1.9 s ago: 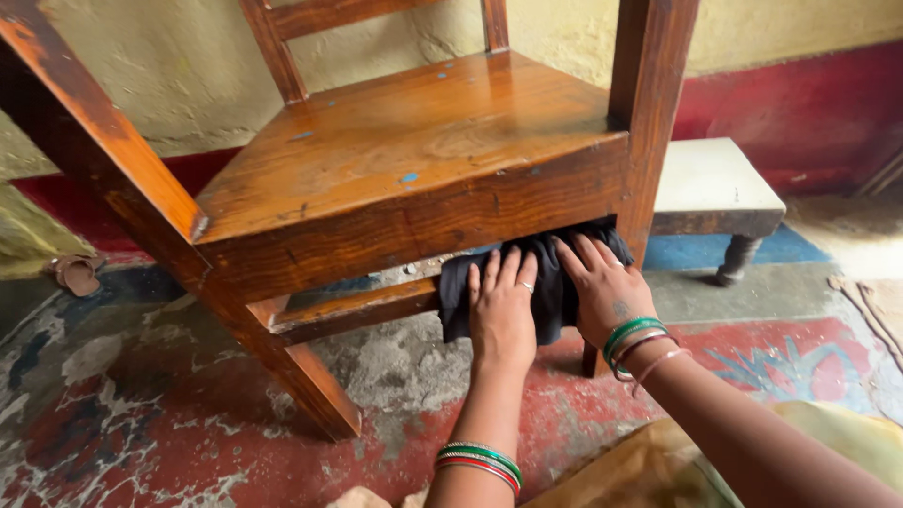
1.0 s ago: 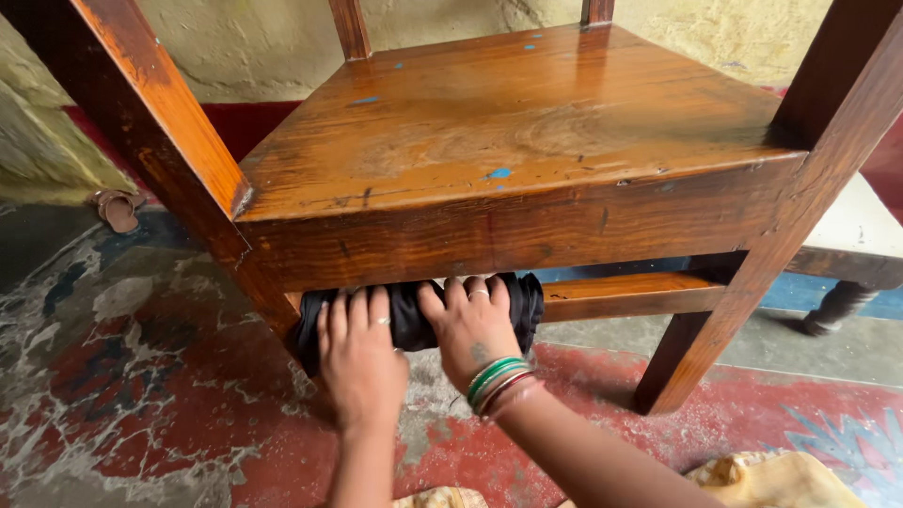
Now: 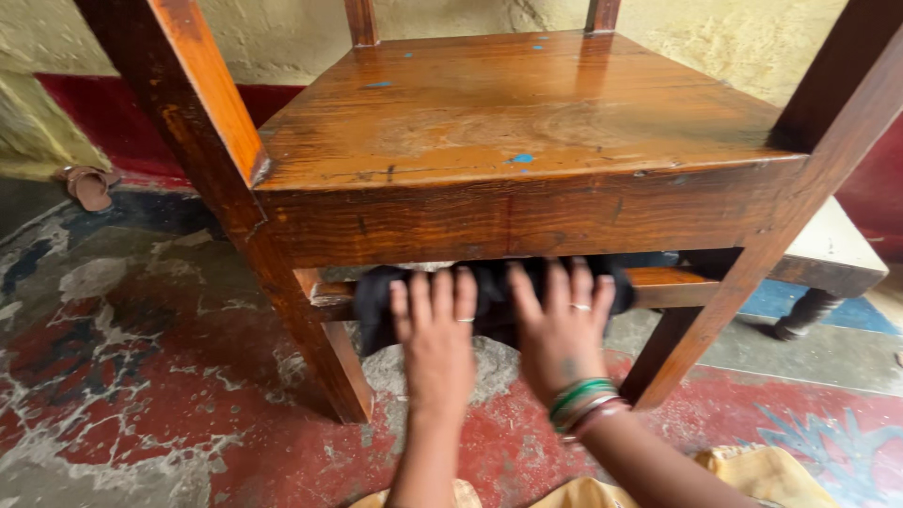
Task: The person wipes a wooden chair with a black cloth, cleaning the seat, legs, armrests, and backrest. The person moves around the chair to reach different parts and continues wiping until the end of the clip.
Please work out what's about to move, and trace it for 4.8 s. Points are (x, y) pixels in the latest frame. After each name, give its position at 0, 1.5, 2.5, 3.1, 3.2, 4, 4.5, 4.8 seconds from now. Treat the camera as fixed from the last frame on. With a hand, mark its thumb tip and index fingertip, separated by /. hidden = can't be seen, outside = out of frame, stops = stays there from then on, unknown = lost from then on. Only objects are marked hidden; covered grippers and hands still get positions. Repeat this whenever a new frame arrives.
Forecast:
black cloth: (491, 296) (481, 307) (835, 281) (819, 128) (837, 96) (813, 137) outside (877, 22)
left hand: (449, 326)/(459, 270) (454, 335)/(436, 272) (812, 266)/(825, 241) (793, 95)/(757, 105) (809, 56)/(770, 99) (711, 28)/(704, 98) (782, 50)/(735, 73) (774, 113)/(727, 93)
right hand: (536, 326)/(520, 265) (537, 336)/(520, 272) (860, 288)/(901, 251) (844, 128)/outside (890, 68)/outside (813, 104)/(850, 74) outside outside

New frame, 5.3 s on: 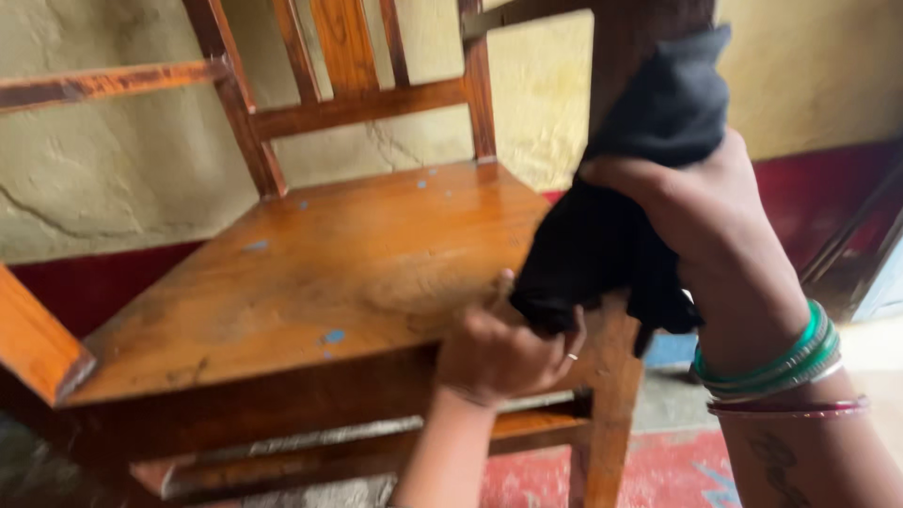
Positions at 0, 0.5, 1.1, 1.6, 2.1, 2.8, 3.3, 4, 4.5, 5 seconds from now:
black cloth: (624, 212) (628, 365) (627, 228) (593, 462) (629, 449) (609, 462) outside (607, 503) (597, 495) (604, 505)
left hand: (573, 316)/(555, 306) (528, 257)/(511, 288) (548, 272)/(533, 233) (520, 471)/(493, 441) (680, 492)/(575, 453) (641, 485)/(565, 439) outside/(558, 502) outside (623, 503)/(577, 481) outside/(559, 479)
right hand: (595, 171)/(610, 148) (617, 354)/(624, 324) (639, 161)/(678, 144) (612, 420)/(612, 417) (591, 431)/(602, 426) (578, 471)/(594, 446) outside/(584, 493) outside/(584, 465) outside/(575, 499) outside/(565, 478)

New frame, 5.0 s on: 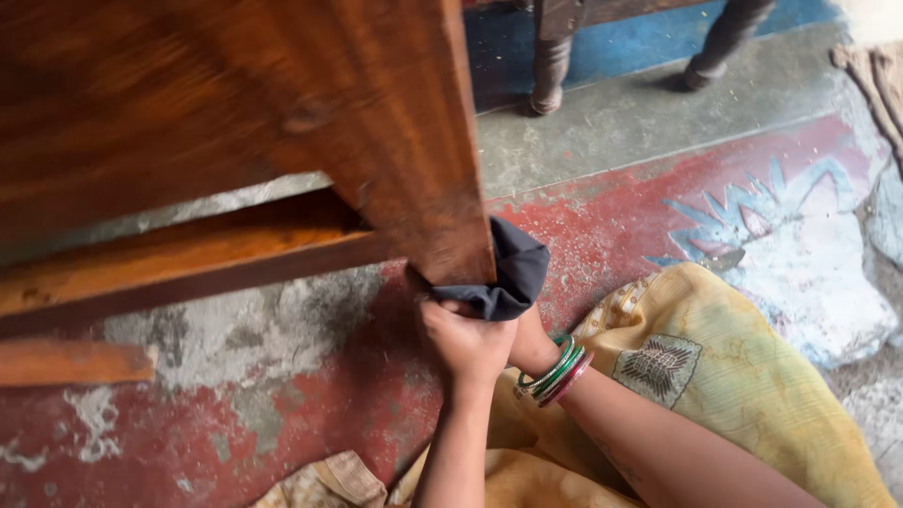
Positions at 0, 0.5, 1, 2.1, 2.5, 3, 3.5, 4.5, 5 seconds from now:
black cloth: (508, 278) (478, 242) (494, 266) (480, 281) (491, 233) (484, 276) (462, 267) (457, 304) (485, 251)
left hand: (516, 284)/(444, 256) (508, 263)/(462, 251) (510, 301)/(450, 271) (475, 316)/(424, 280) (481, 285)/(375, 250) (481, 319)/(413, 277) (475, 313)/(411, 281) (486, 319)/(452, 316) (480, 296)/(402, 251)
right hand: (455, 298)/(462, 250) (469, 281)/(464, 241) (475, 291)/(472, 263) (479, 291)/(480, 274) (462, 284)/(467, 246) (485, 287)/(485, 270) (479, 268)/(464, 263) (456, 274)/(465, 272) (467, 255)/(465, 233)

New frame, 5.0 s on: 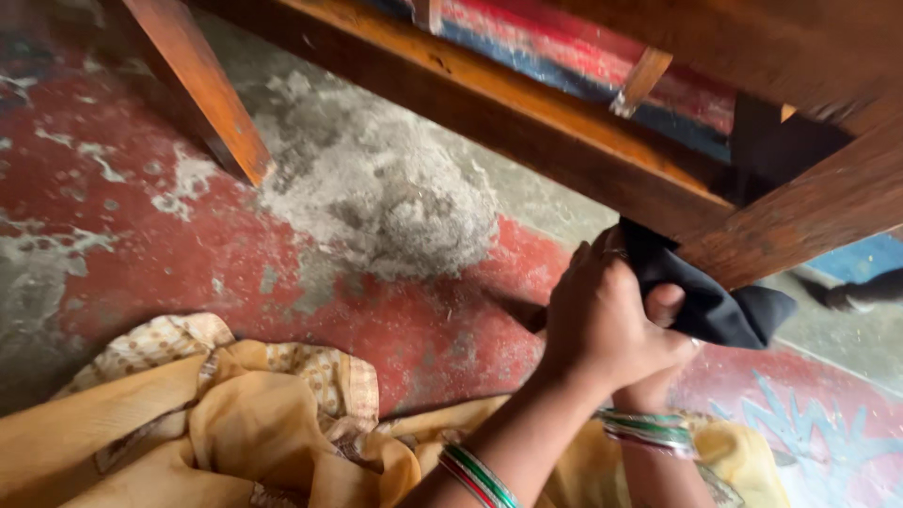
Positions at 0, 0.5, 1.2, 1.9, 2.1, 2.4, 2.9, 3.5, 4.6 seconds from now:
black cloth: (698, 294) (570, 312) outside hidden hidden hidden hidden hidden hidden
left hand: (683, 323)/(644, 245) (577, 339)/(550, 289) outside unknown
right hand: (659, 287)/(660, 270) (548, 327)/(550, 315) outside unknown

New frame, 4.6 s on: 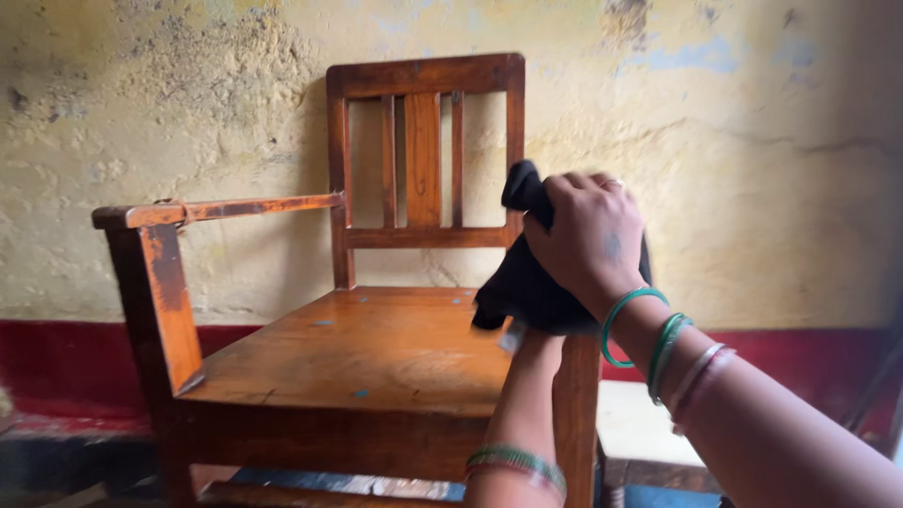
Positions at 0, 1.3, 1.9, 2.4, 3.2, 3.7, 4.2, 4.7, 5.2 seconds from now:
black cloth: (543, 275) (490, 343) (489, 380) (451, 414) (350, 378) (534, 398) (458, 414) (298, 393) (421, 403)
left hand: (586, 293)/(580, 296) (462, 312)/(423, 322) (471, 360)/(407, 343) (417, 478)/(401, 357) (288, 385)/(272, 356) (480, 412)/(471, 361) (403, 444)/(403, 374) (249, 415)/(230, 347) (374, 406)/(368, 361)
right hand: (530, 222)/(547, 200) (451, 340)/(468, 325) (433, 378)/(448, 341) (419, 463)/(408, 359) (300, 416)/(287, 350) (497, 455)/(481, 345) (401, 438)/(397, 357) (253, 402)/(245, 343) (391, 428)/(381, 361)

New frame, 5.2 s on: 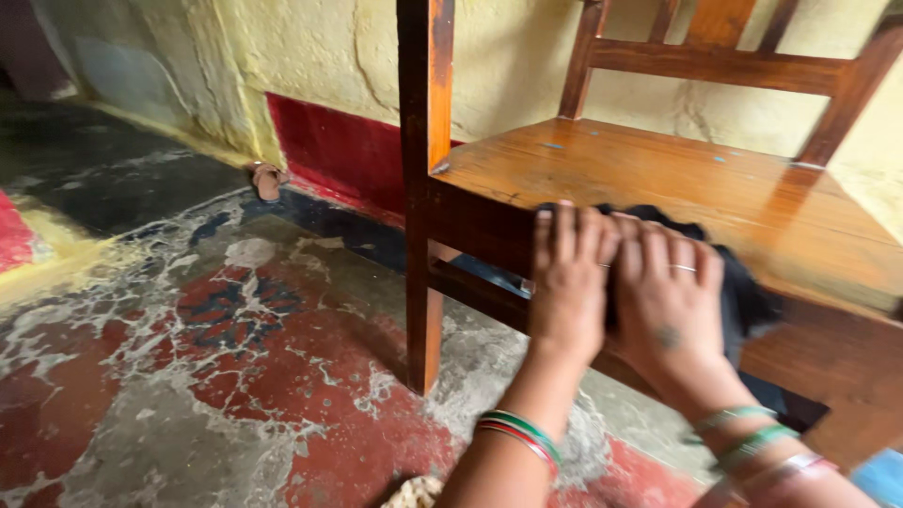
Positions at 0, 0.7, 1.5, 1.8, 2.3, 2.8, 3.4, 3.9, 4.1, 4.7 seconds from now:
black cloth: (663, 275) (636, 283) (576, 281) (736, 385) (671, 382) (528, 330) (729, 399) (625, 371) (537, 325) (664, 366)
left hand: (598, 264)/(603, 215) (547, 286)/(581, 220) (534, 315)/(503, 238) (677, 373)/(650, 320) (597, 356)/(603, 335) (476, 293)/(477, 280) (697, 365)/(695, 354) (557, 336)/(569, 319) (478, 296)/(489, 276) (624, 345)/(629, 320)
right hand: (618, 291)/(629, 217) (580, 295)/(594, 222) (559, 309)/(524, 247) (720, 426)/(697, 372) (646, 390)/(638, 345) (500, 330)/(497, 297) (714, 403)/(707, 365) (589, 360)/(585, 327) (507, 313)/(506, 279) (664, 376)/(648, 324)

